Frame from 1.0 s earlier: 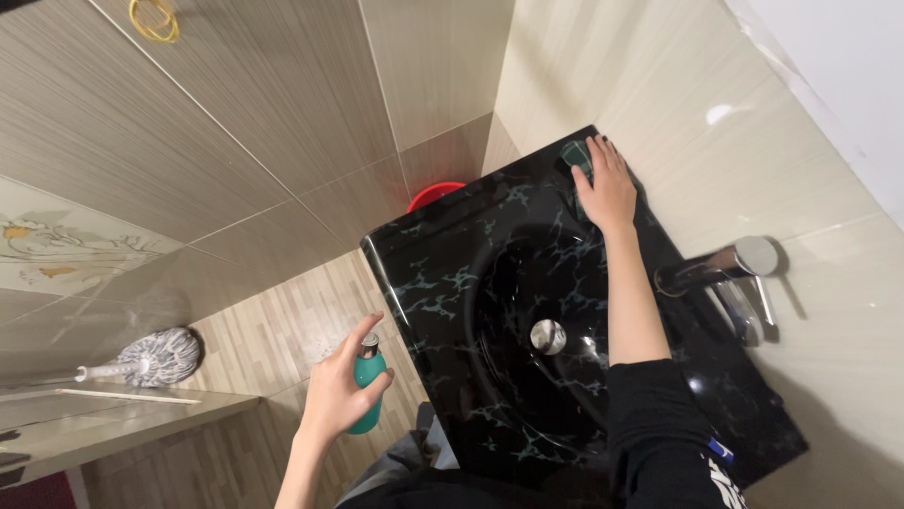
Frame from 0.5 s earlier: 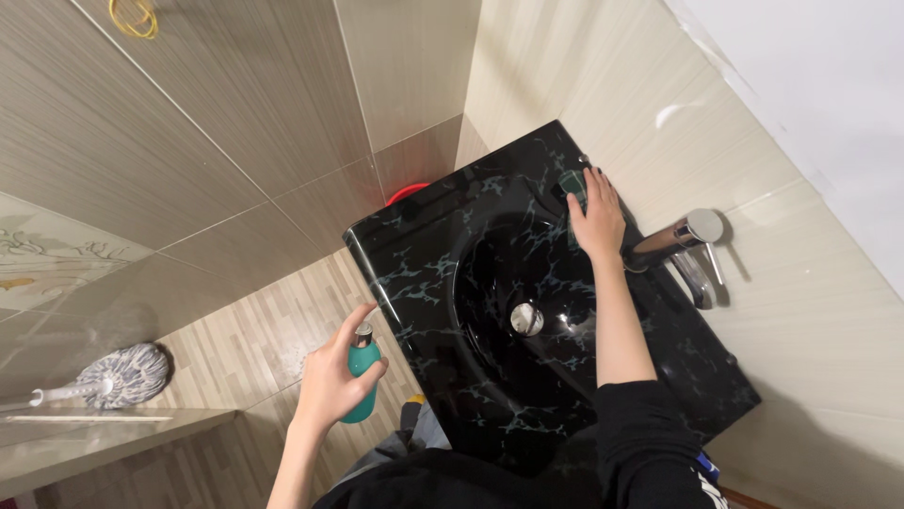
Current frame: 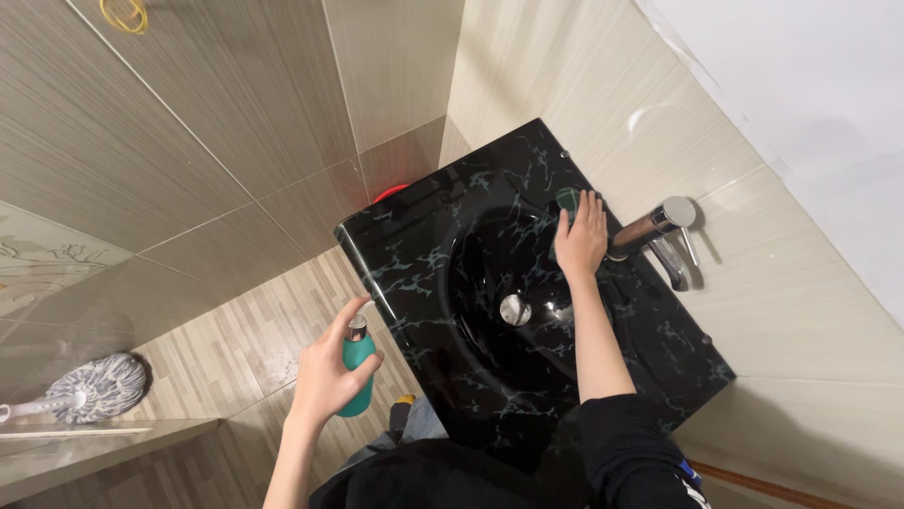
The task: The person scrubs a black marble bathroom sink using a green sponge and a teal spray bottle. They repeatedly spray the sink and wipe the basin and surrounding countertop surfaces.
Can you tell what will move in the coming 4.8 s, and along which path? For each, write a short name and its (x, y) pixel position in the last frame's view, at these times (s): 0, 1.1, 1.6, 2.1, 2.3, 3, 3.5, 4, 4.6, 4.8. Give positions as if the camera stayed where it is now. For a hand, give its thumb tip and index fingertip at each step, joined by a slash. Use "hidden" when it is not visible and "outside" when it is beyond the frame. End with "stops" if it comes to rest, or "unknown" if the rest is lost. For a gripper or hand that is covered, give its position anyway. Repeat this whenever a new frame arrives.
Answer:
green sponge: (571, 205) (610, 284) (637, 263) (633, 259) (639, 261) (662, 275) (682, 303) (697, 328) (712, 340) (708, 341)
teal spray bottle: (356, 369) (358, 377) (377, 377) (490, 365) (519, 373) (537, 398) (534, 412) (543, 425) (542, 434) (542, 435)
left hand: (376, 358)/(364, 295) (377, 365)/(369, 301) (397, 368)/(390, 306) (509, 365)/(524, 302) (537, 373)/(554, 311) (556, 399)/(567, 332) (551, 409)/(562, 344) (559, 423)/(572, 355) (560, 430)/(573, 364) (563, 433)/(573, 364)
right hand: (564, 210)/(586, 192) (602, 292)/(602, 265) (638, 267)/(636, 246) (627, 264)/(648, 239) (630, 260)/(651, 241) (651, 276)/(667, 259) (675, 303)/(688, 286) (689, 328)/(702, 310) (707, 337)/(720, 323) (704, 338)/(720, 328)

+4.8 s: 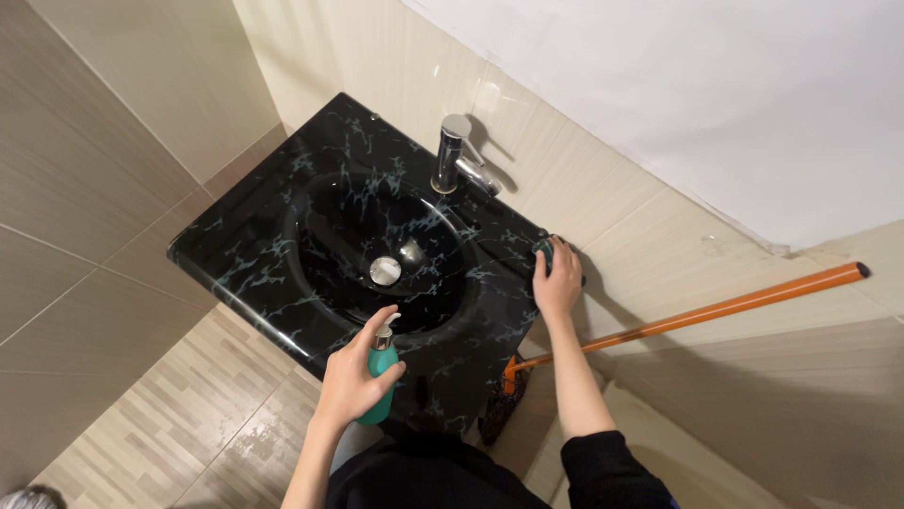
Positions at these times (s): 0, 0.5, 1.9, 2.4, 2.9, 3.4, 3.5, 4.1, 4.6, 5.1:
green sponge: (545, 253) (530, 278) (536, 259) (509, 297) (507, 296) (538, 267) (534, 267) (512, 305) (536, 264) (480, 305)
teal spray bottle: (379, 376) (403, 368) (413, 366) (399, 378) (394, 387) (388, 388) (388, 385) (401, 377) (400, 373) (391, 372)
left hand: (400, 368)/(392, 304) (423, 364)/(423, 300) (435, 364)/(433, 298) (422, 372)/(421, 305) (417, 381)/(414, 311) (408, 382)/(403, 307) (407, 379)/(402, 304) (419, 370)/(418, 301) (421, 367)/(417, 299) (412, 367)/(407, 298)
right hand: (540, 252)/(552, 238) (525, 278)/(542, 263) (530, 260)/(545, 245) (502, 298)/(518, 280) (501, 298)/(514, 280) (532, 267)/(544, 250) (529, 270)/(541, 253) (502, 308)/(515, 288) (528, 266)/(540, 248) (478, 311)/(487, 289)

